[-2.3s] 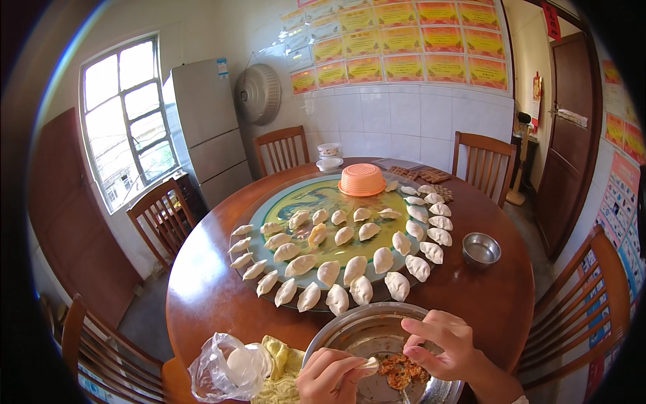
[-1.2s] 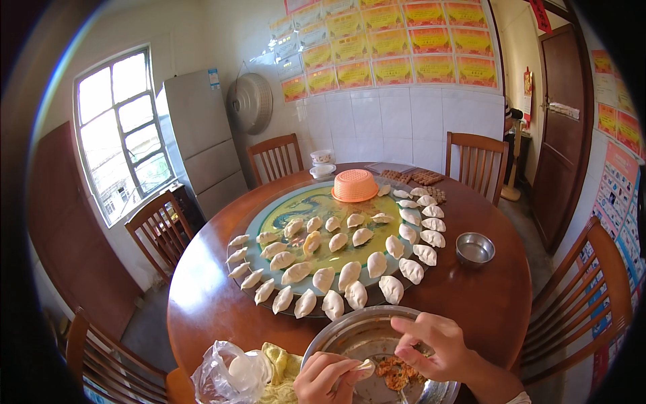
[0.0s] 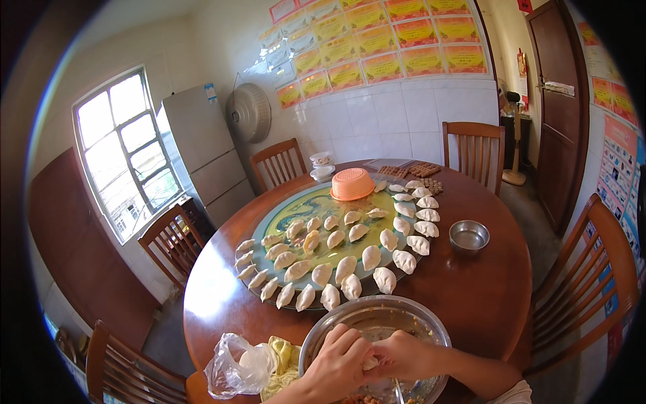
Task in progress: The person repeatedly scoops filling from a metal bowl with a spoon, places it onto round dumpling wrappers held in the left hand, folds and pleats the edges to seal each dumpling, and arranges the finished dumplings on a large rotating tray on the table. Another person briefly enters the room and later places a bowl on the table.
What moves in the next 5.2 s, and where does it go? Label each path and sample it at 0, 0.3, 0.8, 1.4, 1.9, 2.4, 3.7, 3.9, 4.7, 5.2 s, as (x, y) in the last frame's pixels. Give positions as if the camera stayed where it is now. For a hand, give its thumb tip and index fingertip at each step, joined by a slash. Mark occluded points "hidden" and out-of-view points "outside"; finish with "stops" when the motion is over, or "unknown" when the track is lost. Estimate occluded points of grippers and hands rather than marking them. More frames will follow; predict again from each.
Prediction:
pleated dumpling: (369, 362) (366, 351) (363, 345) (367, 346) (364, 359) (357, 374) (349, 224) (364, 214) (369, 225) (377, 229)
left hand: (368, 351)/(368, 348) (360, 351)/(347, 350) (350, 349)/(337, 356) (357, 356)/(346, 363) (364, 357)/(347, 359) (363, 359)/(347, 358) (344, 221)/(341, 221) (360, 215)/(357, 213) (370, 226)/(369, 216) (220, 292)/(216, 282)
right hand: (361, 379)/(365, 366) (364, 370)/(360, 361) (363, 358)/(359, 353) (364, 362)/(358, 358) (366, 372)/(360, 371) (361, 381)/(367, 375) unknown

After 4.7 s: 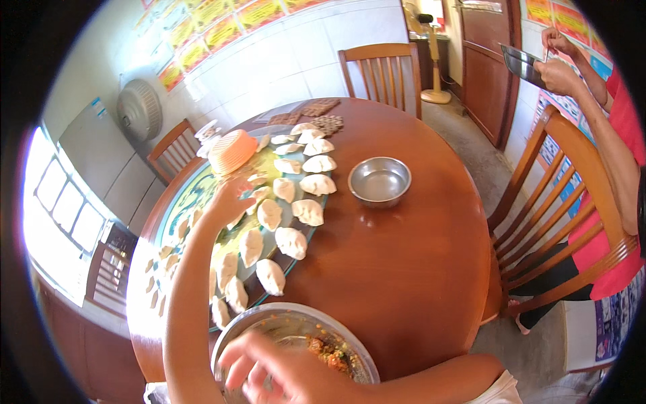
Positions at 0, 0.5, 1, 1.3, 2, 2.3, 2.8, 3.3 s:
clear plastic bag of wrappers: (156, 394) (156, 394) (197, 394) (196, 388) (197, 400) (196, 400) (199, 388) (196, 389)
left hand: (253, 200)/(249, 188) (113, 357)/(106, 348) (206, 402)/(199, 384) (209, 399)/(199, 373) (193, 398)/(189, 387) (188, 397)/(185, 388) (188, 379)/(195, 375) (193, 383)/(195, 376)
right hand: (252, 387)/(234, 357) (291, 294)/(290, 259) (290, 291)/(285, 278) (292, 292)/(288, 284) (291, 297)/(287, 293) (289, 300)/(286, 298) (287, 301)/(283, 299) (287, 304)/(281, 302)

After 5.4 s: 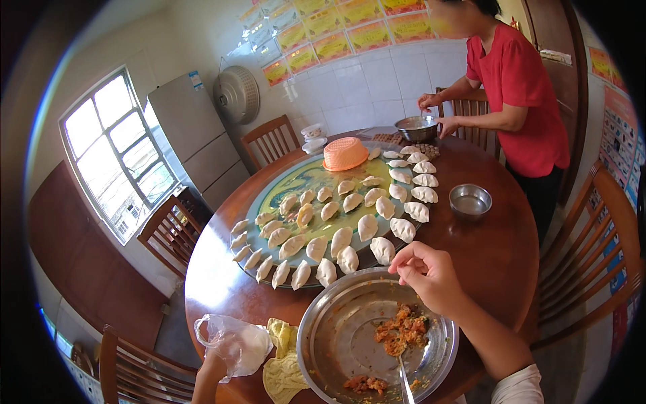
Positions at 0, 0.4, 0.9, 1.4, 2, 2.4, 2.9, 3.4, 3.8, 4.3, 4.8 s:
round dumpling wrapper: hidden (206, 364) (339, 327) (339, 322) (310, 330) (322, 328) (358, 321) (308, 343) (271, 317) (279, 328) (278, 326)
round dumpling wrapper: hidden hidden hidden hidden (306, 324) (270, 326) (239, 358) (240, 352) stops
metal spoon: (404, 376) (404, 376) (404, 376) (404, 376) (404, 376) (404, 376) (404, 376) (404, 376) (397, 371) (397, 364) (423, 350)
left hand: (236, 348)/(237, 341) (186, 337)/(188, 335) (321, 307)/(323, 302) (303, 327)/(320, 311) (293, 317)/(298, 307) (242, 325)/(243, 318) (221, 344)/(218, 341) (305, 314)/(333, 297) (255, 305)/(274, 287) (260, 315)/(280, 301) (263, 311)/(280, 295)
right hand: (400, 268)/(396, 267) (385, 281)/(380, 277) (352, 317)/(348, 314) (344, 305)/(343, 301) (311, 348)/(313, 324) (329, 316)/(320, 314) (352, 308)/(353, 311) (322, 349)/(315, 335) outside/(399, 403) outside/(396, 400) (456, 359)/(451, 354)

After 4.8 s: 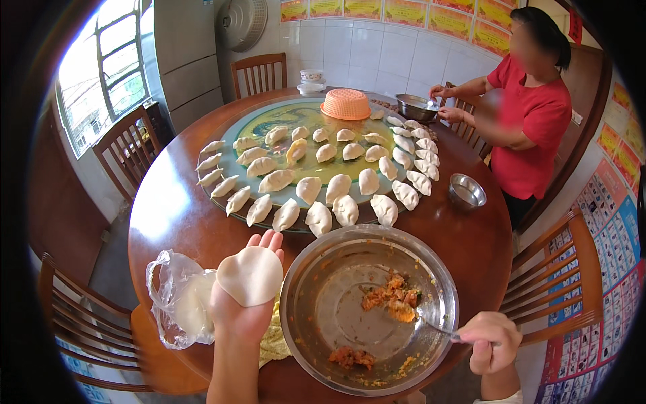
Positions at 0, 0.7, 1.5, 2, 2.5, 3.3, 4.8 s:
round dumpling wrapper: (249, 276) (277, 282) (273, 276) (274, 276) (275, 276) (277, 281) (328, 305)
metal spoon: (429, 325) (394, 329) (373, 309) (366, 348) (387, 321) (410, 300) (361, 333)
left hand: (234, 254)/(257, 236) (256, 257)/(280, 235) (251, 252)/(276, 229) unknown
right hand: (475, 336)/(469, 331) (448, 293)/(430, 307) (450, 292)/(433, 297) (444, 340)/(425, 339) (460, 295)/(441, 303) (469, 246)/(454, 258) (460, 383)/(455, 365)

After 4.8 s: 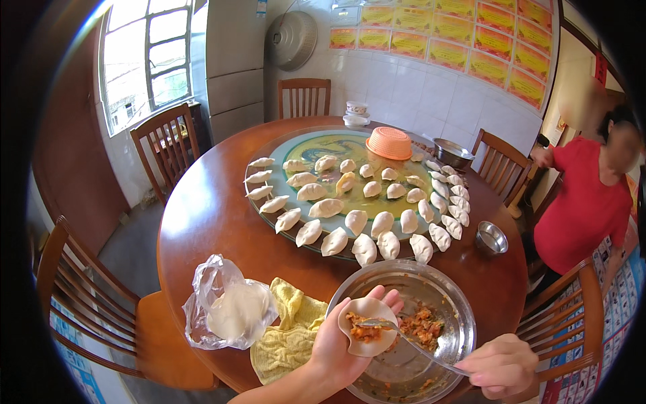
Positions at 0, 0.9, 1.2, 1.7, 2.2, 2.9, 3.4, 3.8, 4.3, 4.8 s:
round dumpling wrapper: (367, 326) (363, 327) (316, 305) (269, 288) (275, 290) (276, 290) (274, 290) (270, 289) (275, 288) (277, 288)
metal spoon: (414, 344) (443, 338) (461, 290) (466, 265) (469, 275) (468, 276) (466, 276) (468, 278) (467, 281) (459, 313)
left hand: (352, 299)/(384, 290) (349, 299)/(380, 291) (296, 286)/(324, 271) (255, 274)/(270, 250) (261, 275)/(278, 249) (265, 275)/(282, 252) (264, 277)/(280, 254) (260, 277)/(270, 259) (262, 276)/(281, 250) (268, 271)/(284, 251)
right hand: (484, 388)/(480, 374) (487, 362)/(475, 353) (537, 281)/(512, 284) (533, 281)/(516, 280) (538, 285)/(520, 284) (537, 285)/(520, 284) (535, 285)/(518, 284) (535, 285)/(517, 285) (532, 287)/(514, 287) (519, 314)/(499, 315)

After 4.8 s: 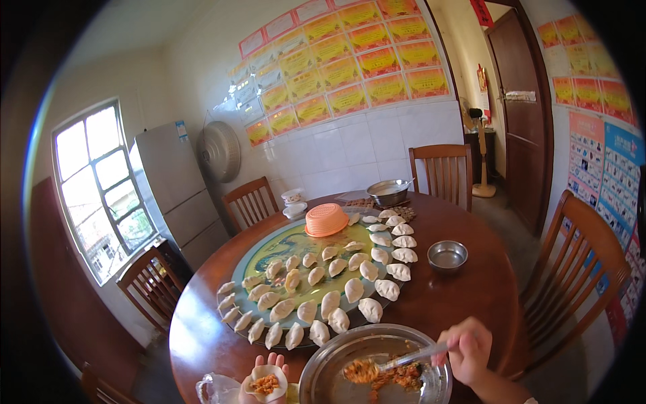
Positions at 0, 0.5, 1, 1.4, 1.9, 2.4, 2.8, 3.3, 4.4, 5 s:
round dumpling wrapper: (264, 384) (269, 383) (279, 383) (311, 388) outside outside outside outside outside hidden
metal spoon: (396, 363) outside outside outside outside outside outside outside outside hidden
left hand: (251, 374)/(260, 355) (254, 372)/(266, 361) (262, 373)/(269, 354) (286, 377)/(298, 355) (298, 391)/(317, 363) (316, 397)/(339, 366) (335, 401)/(355, 393) outside/(368, 392) (349, 390)/(373, 378) (356, 389)/(350, 373)
right hand: (469, 334)/(449, 343) outside (447, 266)/(453, 260) (388, 393)/(378, 372) outside outside outside/(354, 398) (348, 401)/(348, 391) (364, 399)/(367, 393) (352, 377)/(355, 368)

